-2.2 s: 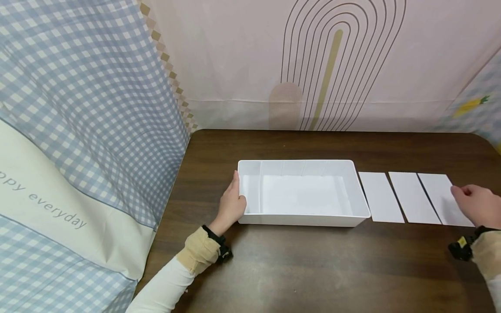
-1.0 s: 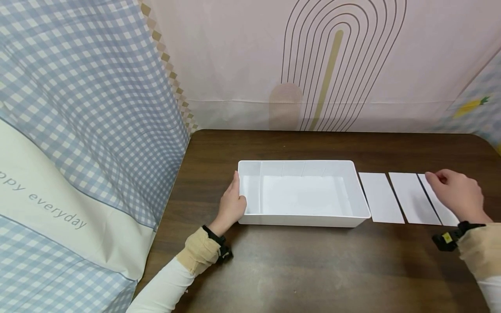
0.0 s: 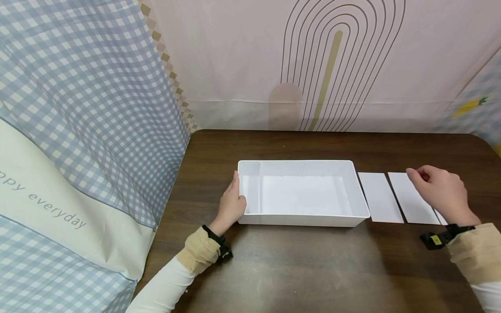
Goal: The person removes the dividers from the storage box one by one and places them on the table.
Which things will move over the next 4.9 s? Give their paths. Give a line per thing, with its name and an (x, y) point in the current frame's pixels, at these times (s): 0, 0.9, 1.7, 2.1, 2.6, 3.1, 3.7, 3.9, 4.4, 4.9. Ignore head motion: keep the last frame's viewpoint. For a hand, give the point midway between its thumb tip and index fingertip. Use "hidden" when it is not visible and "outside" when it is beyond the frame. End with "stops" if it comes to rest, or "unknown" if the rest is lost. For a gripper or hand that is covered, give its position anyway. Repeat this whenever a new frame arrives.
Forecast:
right hand: (413, 176) (397, 177) (381, 181) (371, 183) (354, 188) (348, 192) (338, 193) (332, 193) (323, 194) (314, 197)

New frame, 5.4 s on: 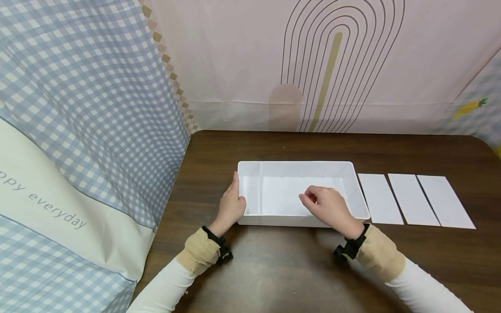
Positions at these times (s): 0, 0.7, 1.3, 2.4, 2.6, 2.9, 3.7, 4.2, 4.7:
right hand: (305, 200) (298, 203) (288, 204) (273, 205) (272, 205) (269, 206) (265, 204) (261, 204) (261, 206)

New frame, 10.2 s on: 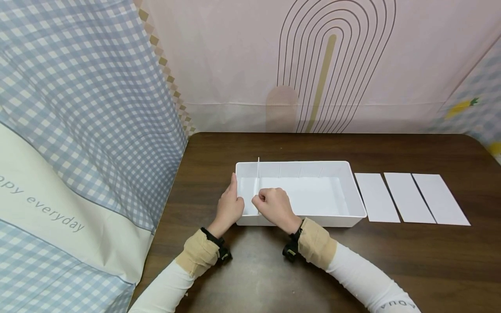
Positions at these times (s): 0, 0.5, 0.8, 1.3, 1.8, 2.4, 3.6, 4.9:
white plastic divider: (258, 185) (259, 185) (260, 184) (260, 183) (261, 182) (260, 181) (262, 178) (264, 175)
right hand: (265, 202) (266, 200) (266, 199) (266, 198) (267, 197) (267, 195) (268, 193) (276, 189)

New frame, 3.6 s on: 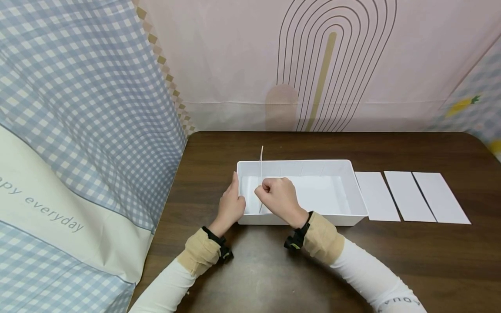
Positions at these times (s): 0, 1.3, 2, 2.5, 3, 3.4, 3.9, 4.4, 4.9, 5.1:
white plastic divider: (261, 177) (263, 175) (266, 172) (274, 170) (281, 168) (289, 166) (298, 163) (311, 161) (324, 157) (328, 157)
right hand: (268, 193) (276, 188) (284, 184) (294, 183) (303, 181) (313, 179) (322, 177) (335, 176) (346, 174) (350, 174)

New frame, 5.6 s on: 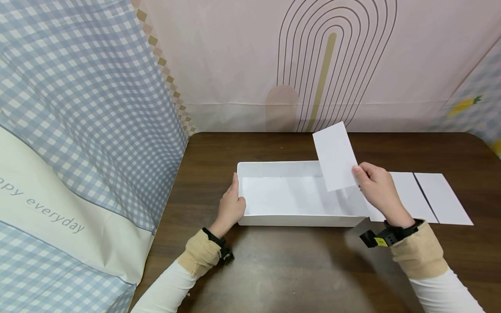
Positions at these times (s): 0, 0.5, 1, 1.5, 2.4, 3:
white plastic divider: (336, 157) (343, 155) (353, 154) (359, 155) (378, 154) (387, 156)
right hand: (355, 173) (363, 170) (373, 170) (381, 171) (400, 171) (408, 171)

